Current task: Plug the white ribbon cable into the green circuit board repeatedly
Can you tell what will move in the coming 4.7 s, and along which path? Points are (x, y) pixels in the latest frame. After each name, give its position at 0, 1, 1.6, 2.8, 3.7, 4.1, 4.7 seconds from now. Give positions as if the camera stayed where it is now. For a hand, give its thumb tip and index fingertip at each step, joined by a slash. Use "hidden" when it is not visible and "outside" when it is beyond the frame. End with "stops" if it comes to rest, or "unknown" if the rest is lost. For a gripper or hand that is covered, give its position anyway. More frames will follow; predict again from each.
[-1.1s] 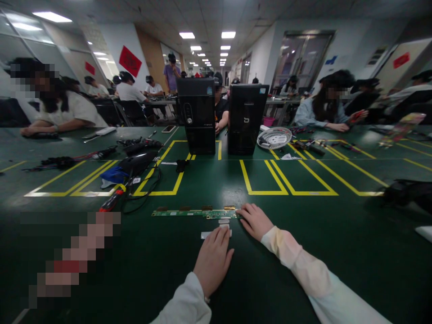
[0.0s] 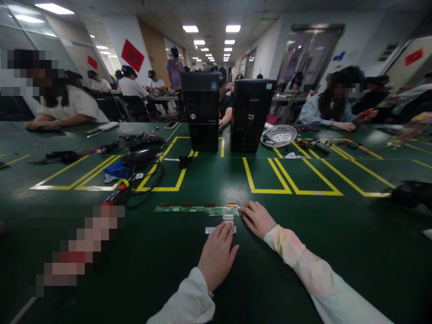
left hand: (238, 244)/(235, 227) (231, 240)/(232, 228) (232, 240)/(234, 227) (235, 241)/(235, 226) (234, 240)/(235, 225) (233, 238)/(235, 225) (229, 236)/(236, 225)

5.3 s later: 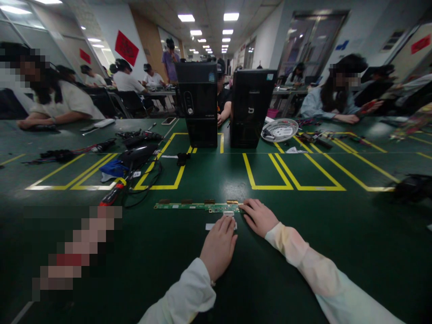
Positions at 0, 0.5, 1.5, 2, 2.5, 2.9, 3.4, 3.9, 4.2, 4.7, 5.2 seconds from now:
white ribbon cable: (217, 225) (217, 223) (215, 233) (214, 233) (214, 232) (234, 244) (306, 261) (325, 252) (328, 242) (342, 226) (348, 207)
long green circuit board: (207, 206) (208, 206) (209, 206) (206, 208) (208, 208) (230, 216) (309, 232) (343, 238) (355, 244) (366, 226) (376, 214)
left hand: (236, 234)/(237, 221) (234, 232)/(236, 219) (182, 255)/(182, 236) (182, 250)/(182, 233) stops
right hand: (245, 214)/(239, 207) (245, 215)/(239, 207) (241, 216)/(233, 209) (240, 221)/(230, 212) (236, 225)/(229, 212) (263, 247)/(254, 227) (349, 291)/(338, 263) (359, 294)/(365, 269) (340, 270)/(363, 263) (360, 236)/(374, 235) (366, 216)/(379, 220)

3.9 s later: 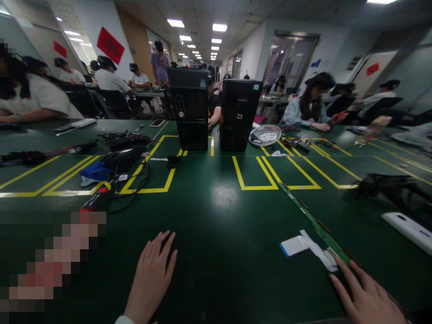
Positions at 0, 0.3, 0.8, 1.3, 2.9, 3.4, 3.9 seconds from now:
white ribbon cable: (306, 244) (308, 234) (319, 220) (323, 203) (319, 208) (261, 215) (189, 259)
long green circuit board: (319, 229) (327, 231) (336, 217) (344, 207) (347, 209) stops
left hand: (176, 253)/(173, 234) (176, 254)/(174, 235) (176, 253)/(174, 234) (176, 253)/(174, 234) (176, 252)/(175, 234) (177, 251)/(175, 233) (168, 247)/(170, 234)
right hand: (334, 279)/(338, 256) (318, 259)/(336, 251) (334, 228)/(344, 227) (338, 211)/(348, 213) (331, 214)/(331, 212) (276, 220)/(271, 212) (213, 251)/(204, 243)

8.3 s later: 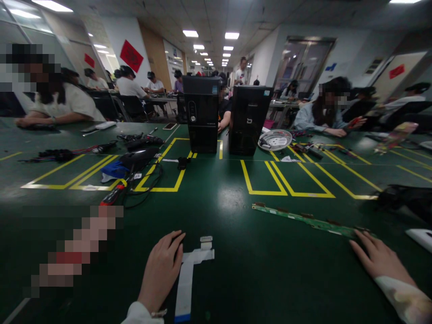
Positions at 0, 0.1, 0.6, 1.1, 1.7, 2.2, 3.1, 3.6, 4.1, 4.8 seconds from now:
white ribbon cable: (188, 270) (188, 270) (188, 270) (188, 270) (188, 270) (200, 260) (209, 234) stops
long green circuit board: (309, 221) (294, 217) (232, 210) (199, 214) (199, 214) (199, 214) (199, 214) (199, 214) (199, 213) hidden
left hand: (181, 247)/(184, 234) (181, 247)/(183, 234) (182, 247)/(184, 234) (182, 247)/(184, 234) (182, 248)/(185, 235) (195, 262)/(202, 245) (220, 249)/(222, 233) (220, 246)/(222, 231) stops
right hand: (350, 239)/(349, 227) (339, 236)/(338, 224) (273, 231)/(270, 215) (241, 237)/(238, 219) (231, 227)/(225, 219) stops

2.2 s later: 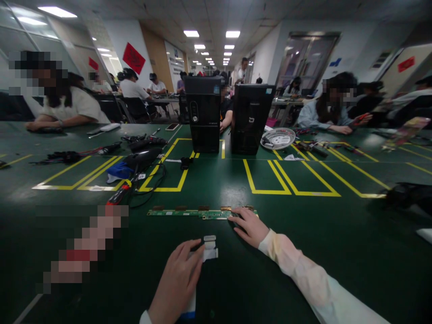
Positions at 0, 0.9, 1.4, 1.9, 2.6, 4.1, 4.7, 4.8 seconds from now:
white ribbon cable: (204, 258) (213, 233) stops
left hand: (199, 261)/(206, 244) (223, 248)/(225, 232) (224, 246)/(226, 230) (225, 246)/(227, 231) (226, 246)/(228, 230) (224, 246)/(225, 230) (223, 246)/(226, 228) (223, 245)/(227, 227)

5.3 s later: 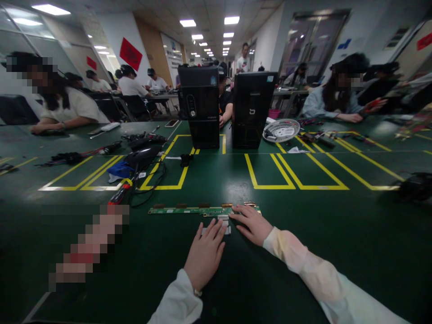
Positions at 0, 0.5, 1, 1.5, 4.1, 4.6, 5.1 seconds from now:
white ribbon cable: (215, 229) (215, 230) (210, 240) (210, 240) hidden (357, 205) hidden
long green circuit board: (204, 211) (204, 211) (204, 211) (202, 211) hidden (374, 202) (377, 204)
left hand: (222, 242)/(229, 226) (224, 243)/(229, 225) (206, 234)/(207, 217) (167, 250)/(168, 233) (171, 243)/(171, 226) stops

